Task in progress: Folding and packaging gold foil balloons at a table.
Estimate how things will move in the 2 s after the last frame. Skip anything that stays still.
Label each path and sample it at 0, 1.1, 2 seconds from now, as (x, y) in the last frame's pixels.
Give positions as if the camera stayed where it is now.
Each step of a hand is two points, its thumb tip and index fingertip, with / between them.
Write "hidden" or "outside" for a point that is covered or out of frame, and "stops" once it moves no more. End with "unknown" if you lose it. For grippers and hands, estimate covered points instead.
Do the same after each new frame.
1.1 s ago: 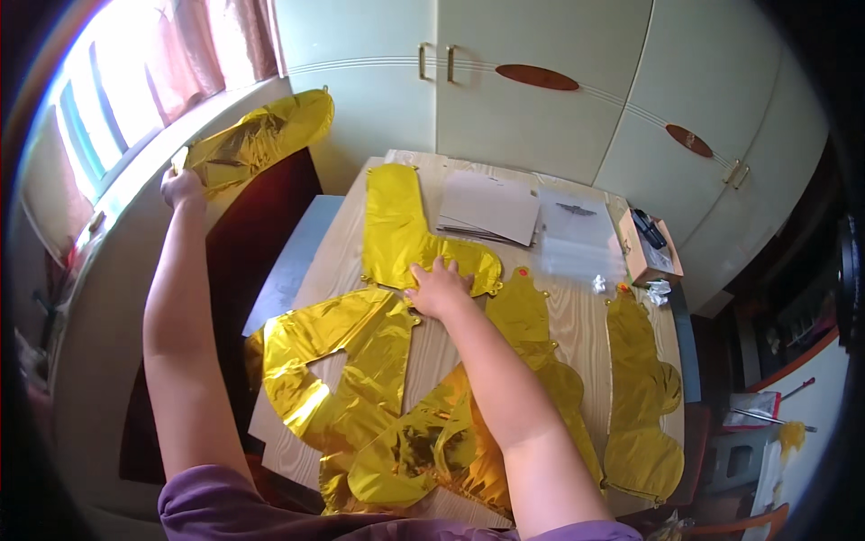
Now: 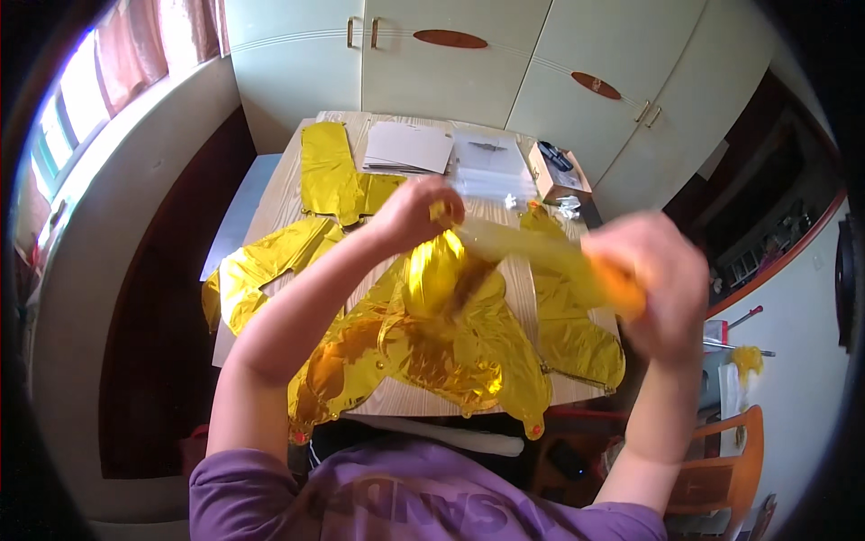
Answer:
long narrow gold foil balloon: (493, 257) (444, 331) (448, 346)
left hand: (447, 223)/(457, 212) (392, 352)/(406, 322) (401, 380)/(422, 341)
right hand: (597, 264)/(593, 244) (472, 410)/(462, 399) (503, 454)/(496, 461)

